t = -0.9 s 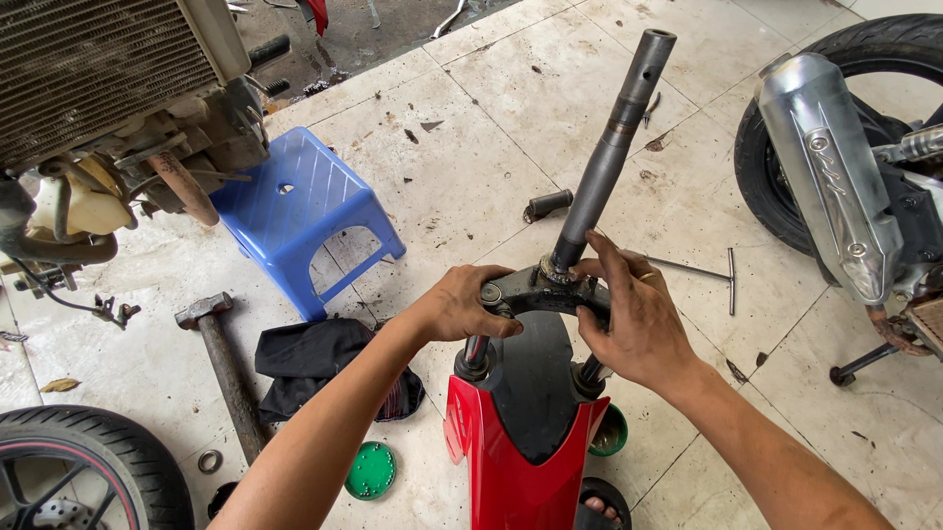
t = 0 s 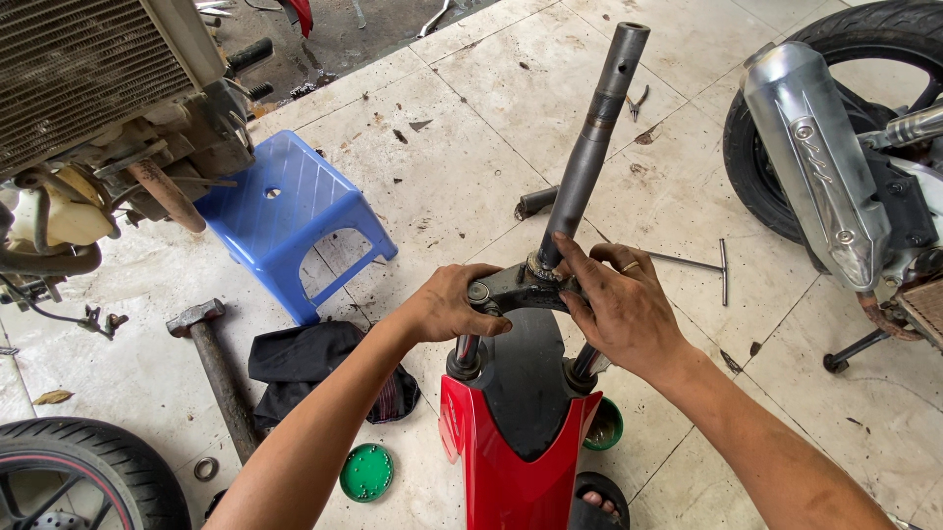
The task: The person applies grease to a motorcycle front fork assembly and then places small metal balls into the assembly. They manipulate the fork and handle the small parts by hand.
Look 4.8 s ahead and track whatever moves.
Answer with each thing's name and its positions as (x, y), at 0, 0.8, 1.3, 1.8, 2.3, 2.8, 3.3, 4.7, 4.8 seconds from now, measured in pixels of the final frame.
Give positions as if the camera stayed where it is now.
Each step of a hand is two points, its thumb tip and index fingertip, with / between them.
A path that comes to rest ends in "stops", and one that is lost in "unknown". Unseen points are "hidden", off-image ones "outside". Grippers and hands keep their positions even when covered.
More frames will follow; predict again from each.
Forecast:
right hand: (569, 295)/(557, 238) (562, 307)/(570, 255) (569, 305)/(587, 239) (567, 319)/(584, 258) (561, 323)/(570, 264) (559, 327)/(556, 278) (559, 318)/(564, 263) (569, 303)/(573, 238) (568, 303)/(569, 239)

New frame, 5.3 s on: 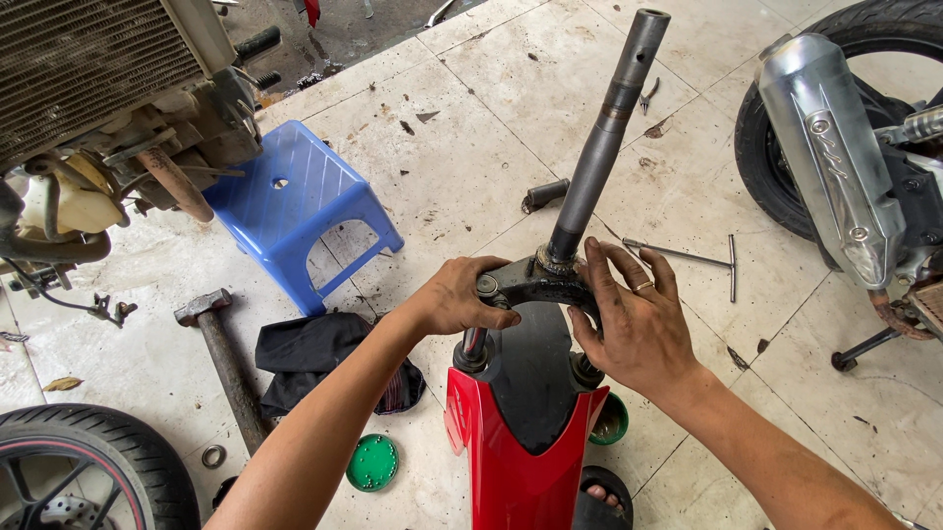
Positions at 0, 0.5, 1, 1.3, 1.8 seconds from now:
right hand: (575, 308)/(586, 241) (583, 309)/(565, 262) (601, 296)/(612, 220) (589, 306)/(583, 242) (595, 291)/(598, 212)

